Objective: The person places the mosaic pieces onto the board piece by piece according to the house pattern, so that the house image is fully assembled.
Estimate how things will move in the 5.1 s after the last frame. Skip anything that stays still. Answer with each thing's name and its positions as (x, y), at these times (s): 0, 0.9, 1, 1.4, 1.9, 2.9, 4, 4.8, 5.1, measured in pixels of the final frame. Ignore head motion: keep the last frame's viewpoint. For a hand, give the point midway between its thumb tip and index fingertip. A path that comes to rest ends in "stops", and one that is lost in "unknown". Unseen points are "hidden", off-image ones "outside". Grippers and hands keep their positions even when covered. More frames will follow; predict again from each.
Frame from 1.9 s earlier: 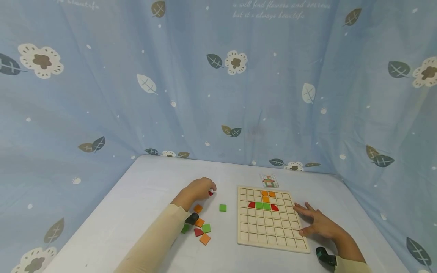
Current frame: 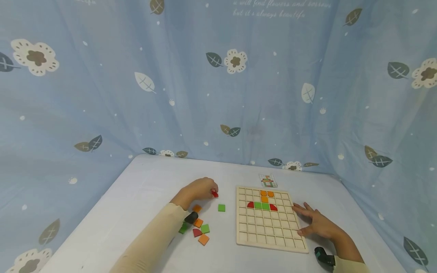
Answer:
red quarter-circle tile: (214, 193) (233, 199) (235, 199) (245, 201) (254, 203) (271, 210) (280, 213) (284, 215) (284, 215)
left hand: (213, 197) (232, 203) (234, 204) (245, 207) (255, 209) (272, 215) (281, 219) (284, 219) (285, 220)

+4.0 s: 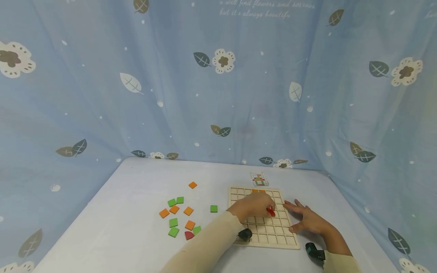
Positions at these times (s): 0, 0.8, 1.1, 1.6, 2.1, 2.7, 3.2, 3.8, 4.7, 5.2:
left hand: (272, 217) (276, 217) (276, 219) (273, 217) (256, 211) (238, 202) (222, 198) (205, 192) (192, 187) (193, 186)

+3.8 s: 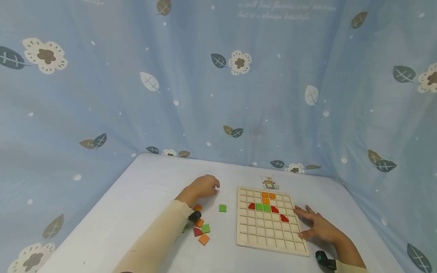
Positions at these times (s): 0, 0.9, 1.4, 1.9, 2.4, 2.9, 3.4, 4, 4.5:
orange square tile: (204, 183) (205, 182) (206, 183) (207, 184) (215, 187) (224, 189) (234, 193) (249, 198) (260, 204)
left hand: (216, 191) (203, 185) (204, 184) (206, 186) (215, 190) (223, 193) (233, 196) (249, 203) (261, 208)

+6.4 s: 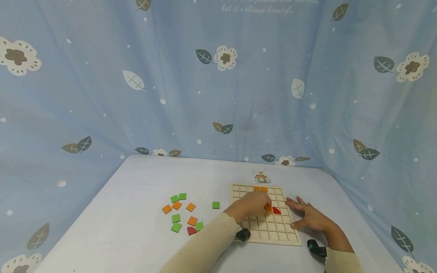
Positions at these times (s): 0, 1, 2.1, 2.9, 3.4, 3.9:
left hand: (270, 214) (251, 207) (214, 206) (195, 207) (190, 209) (190, 210)

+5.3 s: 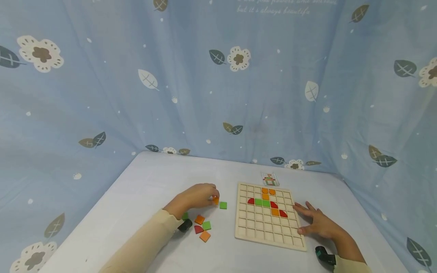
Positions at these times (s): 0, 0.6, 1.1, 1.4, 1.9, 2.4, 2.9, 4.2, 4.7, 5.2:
orange square tile: (215, 200) (233, 199) (247, 200) (254, 202) (261, 206) (266, 207) (267, 208) stops
left hand: (214, 205) (232, 203) (247, 205) (254, 208) (263, 212) (269, 212) (269, 213) (256, 208) (239, 205) (222, 206)

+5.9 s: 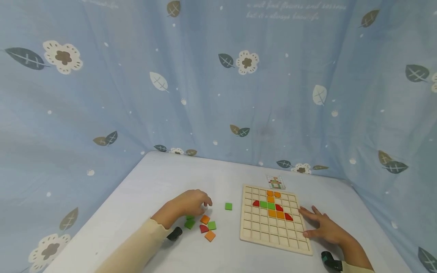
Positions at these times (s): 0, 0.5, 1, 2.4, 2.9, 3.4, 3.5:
orange square tile: (205, 219) (205, 219) (205, 218) (208, 212) (219, 207) (231, 206) (233, 205)
left hand: (205, 212) (201, 222) (202, 223) (207, 216) (218, 212) (230, 209) (232, 209)

